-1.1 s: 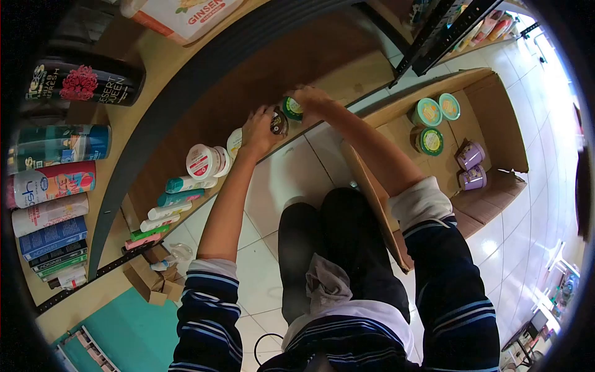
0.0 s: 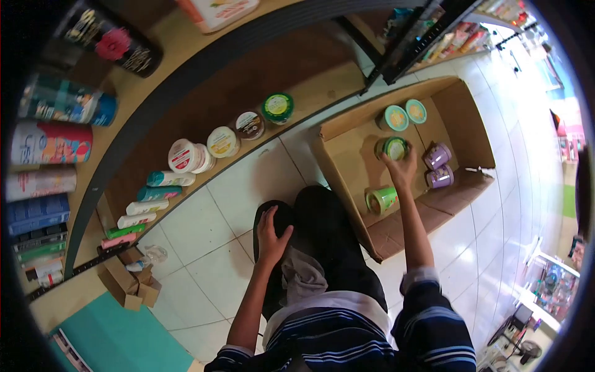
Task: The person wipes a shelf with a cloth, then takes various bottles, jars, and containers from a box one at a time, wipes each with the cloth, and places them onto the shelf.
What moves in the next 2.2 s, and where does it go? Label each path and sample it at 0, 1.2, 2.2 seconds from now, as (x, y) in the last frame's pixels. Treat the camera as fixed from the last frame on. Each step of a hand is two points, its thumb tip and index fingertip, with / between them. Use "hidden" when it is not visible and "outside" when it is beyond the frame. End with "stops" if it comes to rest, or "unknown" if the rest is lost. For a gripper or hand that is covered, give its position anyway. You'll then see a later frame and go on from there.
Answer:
green jar with dark green lid: (393, 149) (272, 272) (292, 262)
grey cloth: (302, 273) (267, 256) (290, 310)
left hand: (292, 228)/(278, 207) (290, 276)/(253, 250) (302, 290)/(285, 239)
right hand: (382, 155)/(404, 142) (285, 268)/(268, 244) (320, 293)/(304, 251)

